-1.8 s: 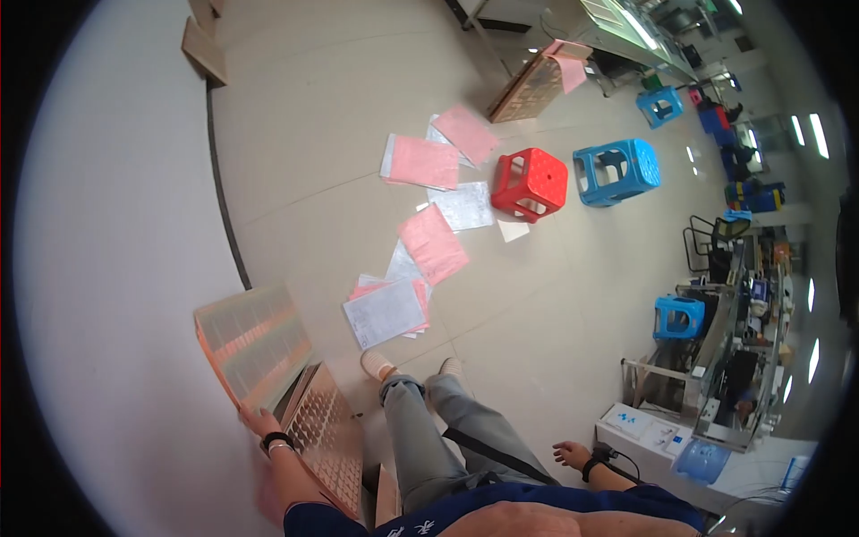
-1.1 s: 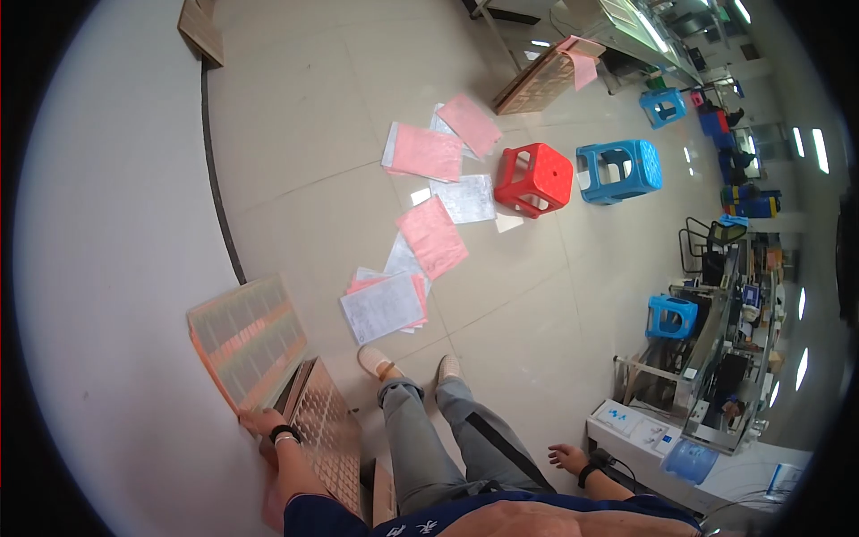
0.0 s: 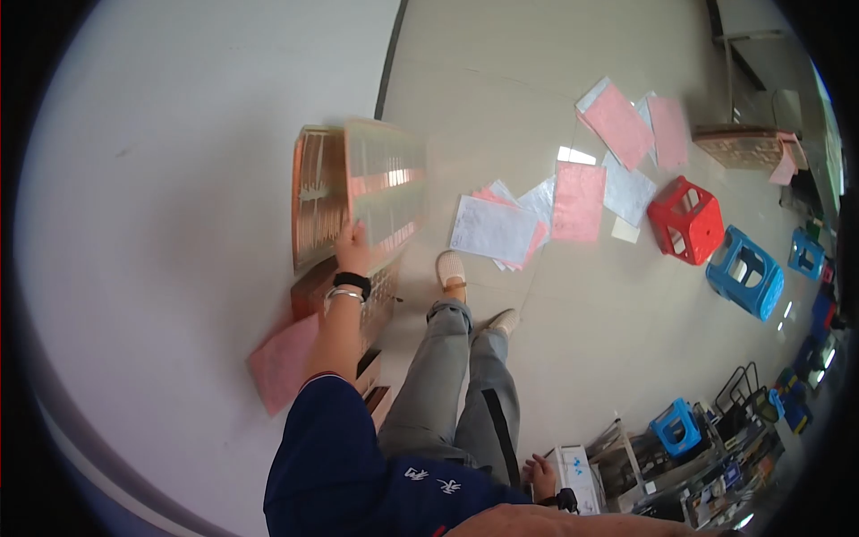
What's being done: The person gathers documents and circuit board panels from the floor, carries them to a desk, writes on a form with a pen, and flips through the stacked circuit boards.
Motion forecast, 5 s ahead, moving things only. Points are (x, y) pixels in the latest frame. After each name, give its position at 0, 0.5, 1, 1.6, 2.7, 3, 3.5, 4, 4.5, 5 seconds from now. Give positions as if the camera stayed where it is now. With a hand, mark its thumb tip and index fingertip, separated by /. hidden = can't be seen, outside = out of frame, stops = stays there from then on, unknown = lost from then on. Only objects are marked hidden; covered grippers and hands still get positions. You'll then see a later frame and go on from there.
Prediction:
pale green and copper circuit board panel: (385, 191) (487, 208) (521, 239) (534, 249) (412, 197) (375, 187) (362, 193) (357, 210) stops
left hand: (360, 224)/(359, 226) (380, 269)/(389, 255) (402, 329)/(406, 305) (403, 340)/(411, 320) (375, 257)/(369, 253) (340, 228)/(337, 223) (309, 225)/(309, 217) (404, 233)/(411, 229) (489, 133)/(491, 136) outside
right hand: (536, 464)/(533, 457) (532, 454)/(527, 446) (532, 460)/(530, 452) (529, 457)/(526, 449) (541, 457)/(538, 449) (537, 453)/(535, 445) (540, 449)/(535, 442) (535, 408)/(530, 399) (599, 306)/(595, 297) (603, 291)/(601, 282)

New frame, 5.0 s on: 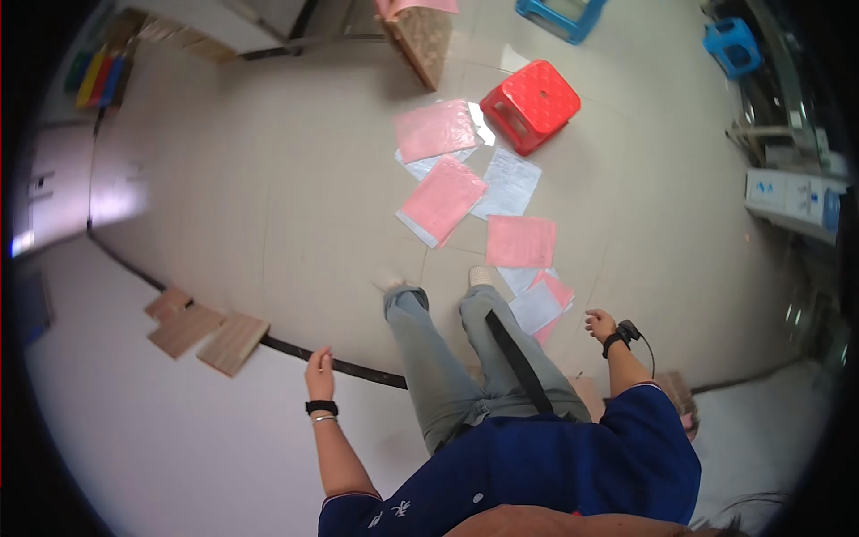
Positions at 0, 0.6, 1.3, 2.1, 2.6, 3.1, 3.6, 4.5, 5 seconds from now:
bundle of white and pink sleeved documents: (536, 309) (536, 309) (525, 316) (530, 313) (520, 304) (547, 314) (519, 255) (470, 218) (449, 219)
pink sleeved form with round mark: (521, 242) (521, 242) (521, 242) (521, 242) (521, 242) (521, 242) (523, 222) hidden hidden
left hand: (325, 357)/(328, 350) (230, 200)/(230, 201) (346, 180)/(344, 179) (452, 219)/(451, 219) (465, 248)/(466, 249) (461, 247)/(464, 247) (449, 256)/(451, 255) (454, 257)/(452, 250) (443, 235)/(440, 234)
right hand: (592, 317)/(585, 312) (562, 352)/(566, 348) (525, 321)/(538, 331) (547, 324)/(551, 330) (526, 316)/(541, 326) (559, 329)/(562, 327) (531, 239)/(529, 239) (469, 249)/(469, 247) (525, 264)/(542, 263)

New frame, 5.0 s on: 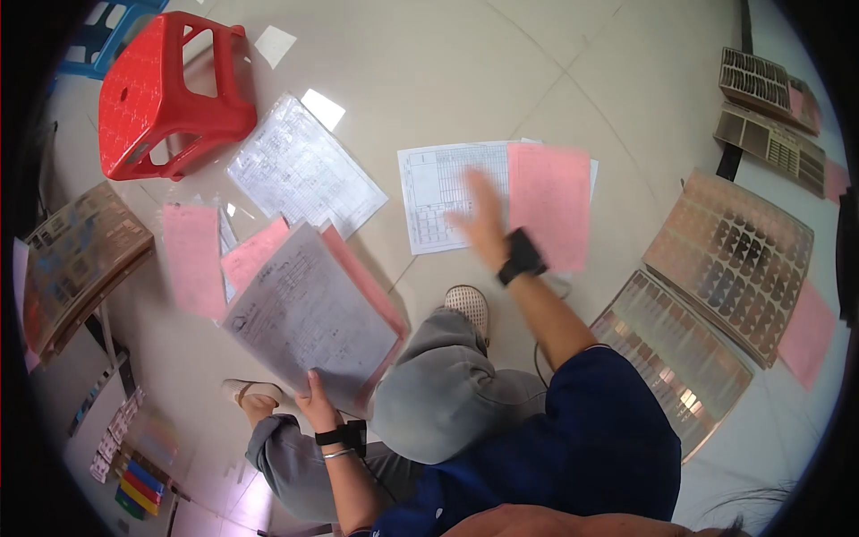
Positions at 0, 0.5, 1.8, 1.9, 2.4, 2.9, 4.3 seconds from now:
bundle of white and pink sleeved documents: (309, 315) (324, 312) (312, 326) (312, 323) (336, 324) (328, 322) (259, 193)
pink form in plastic sleeve: (550, 205) (542, 211) (414, 215) (344, 266) (333, 322) (309, 323) hidden
white sheet with printed table: (446, 197) (446, 197) (361, 330) (334, 382) (358, 267) hidden hidden
left hand: (311, 372)/(312, 370) (322, 363)/(320, 359) (311, 370)/(309, 364) (314, 365)/(314, 359) (321, 365)/(329, 355) (328, 368)/(334, 355) (324, 380)/(323, 369)
right hand: (449, 219)/(465, 178) (562, 224)/(575, 218) (410, 278)/(412, 278) (374, 327)/(378, 325) (395, 271)/(400, 233) (378, 297)/(379, 257) (313, 219)/(311, 193)

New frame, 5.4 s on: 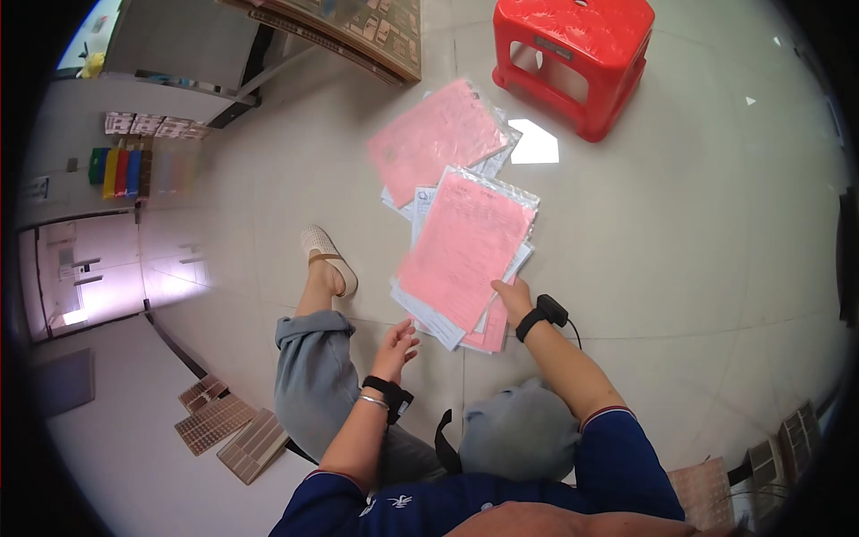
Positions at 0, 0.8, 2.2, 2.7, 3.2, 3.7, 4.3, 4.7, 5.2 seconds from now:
bundle of white and pink sleeved documents: (463, 252) (489, 213) (485, 174) (547, 246) (635, 211) (573, 172) hidden hidden hidden
pink and white sleeved document set: (486, 326) (520, 314) hidden hidden hidden hidden hidden hidden hidden
pink and white sleeved document set: (438, 137) (438, 137) (419, 183) (474, 232) hidden hidden hidden hidden hidden
left hand: (410, 337)/(409, 324) (286, 365)/(298, 347) (284, 345)/(299, 336) (303, 355)/(321, 352) (304, 408)/(312, 398) (240, 303)/(255, 294) unknown
right hand: (492, 282)/(494, 275) (508, 232)/(508, 209) (512, 179)/(513, 177) (577, 271)/(580, 255) (672, 262)/(671, 238) (727, 346)/(699, 227) unknown

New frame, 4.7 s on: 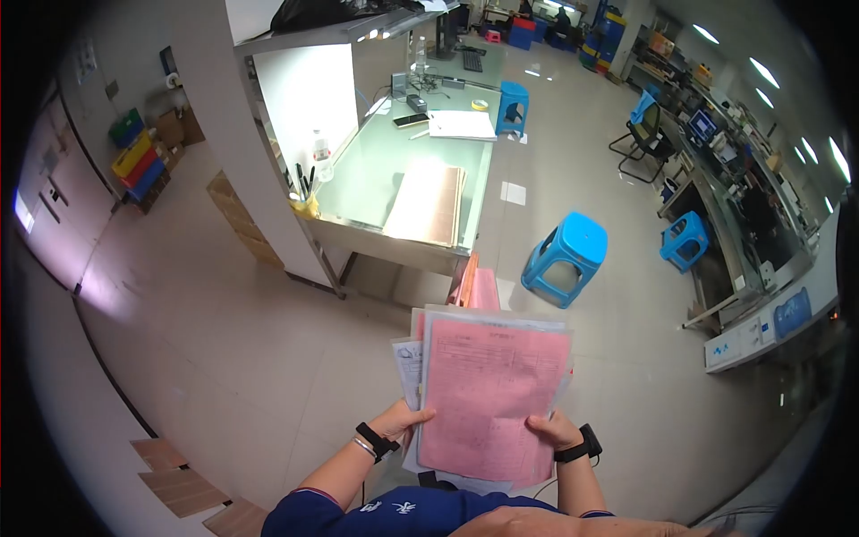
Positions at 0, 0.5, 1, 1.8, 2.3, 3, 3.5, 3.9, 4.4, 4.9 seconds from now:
bundle of white and pink sleeved documents: (490, 396) (501, 309) (432, 193) (426, 165) (430, 171) (420, 193) (400, 141) (377, 141) stops
left hand: (435, 409)/(441, 393) (467, 333)/(462, 310) (393, 186)/(390, 178) (393, 143)/(394, 142) (402, 174)/(397, 167) (402, 192)/(402, 194) (377, 145)/(374, 144) (378, 181)/(372, 174) (341, 302)/(346, 298) (346, 321)/(350, 317)
right hand: (531, 419)/(521, 399) (569, 324)/(557, 307) (475, 183)/(471, 174) (456, 165)/(455, 159) (452, 167)/(453, 169) (435, 184)/(443, 179) (443, 148)/(452, 145) (506, 283)/(510, 282) (472, 409)/(465, 415) (485, 439)/(478, 441)

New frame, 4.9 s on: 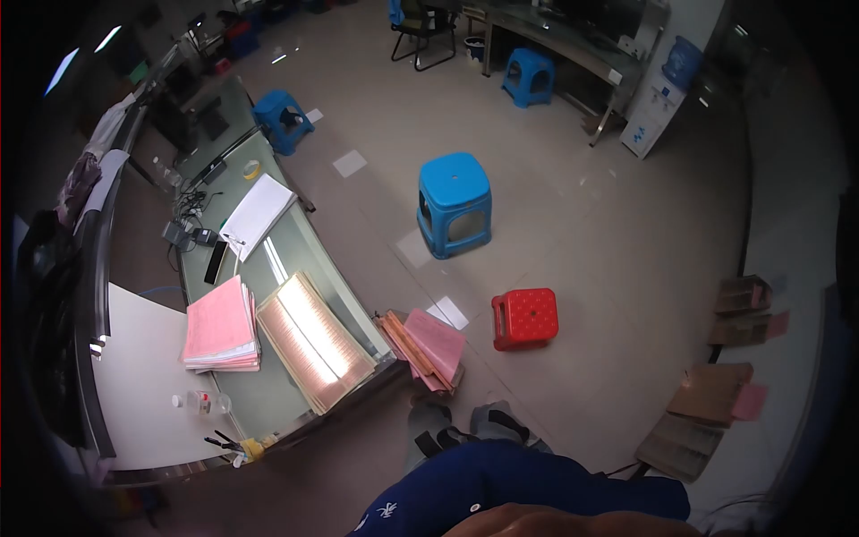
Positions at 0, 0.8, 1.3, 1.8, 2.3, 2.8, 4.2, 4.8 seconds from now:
left hand: (380, 487)/(377, 478) (376, 463)/(376, 456) (487, 469)/(482, 464) (511, 477)/(511, 477) (449, 333)/(453, 329) (449, 338)/(452, 337) (365, 281)/(360, 278) (335, 440)/(333, 447)
right hand: (557, 446)/(554, 449) (563, 439)/(559, 440) (634, 418)/(630, 419) (666, 360)/(666, 356) (631, 244)/(630, 235) (593, 95)/(587, 81) (316, 124)/(309, 127) (246, 145)/(241, 149)

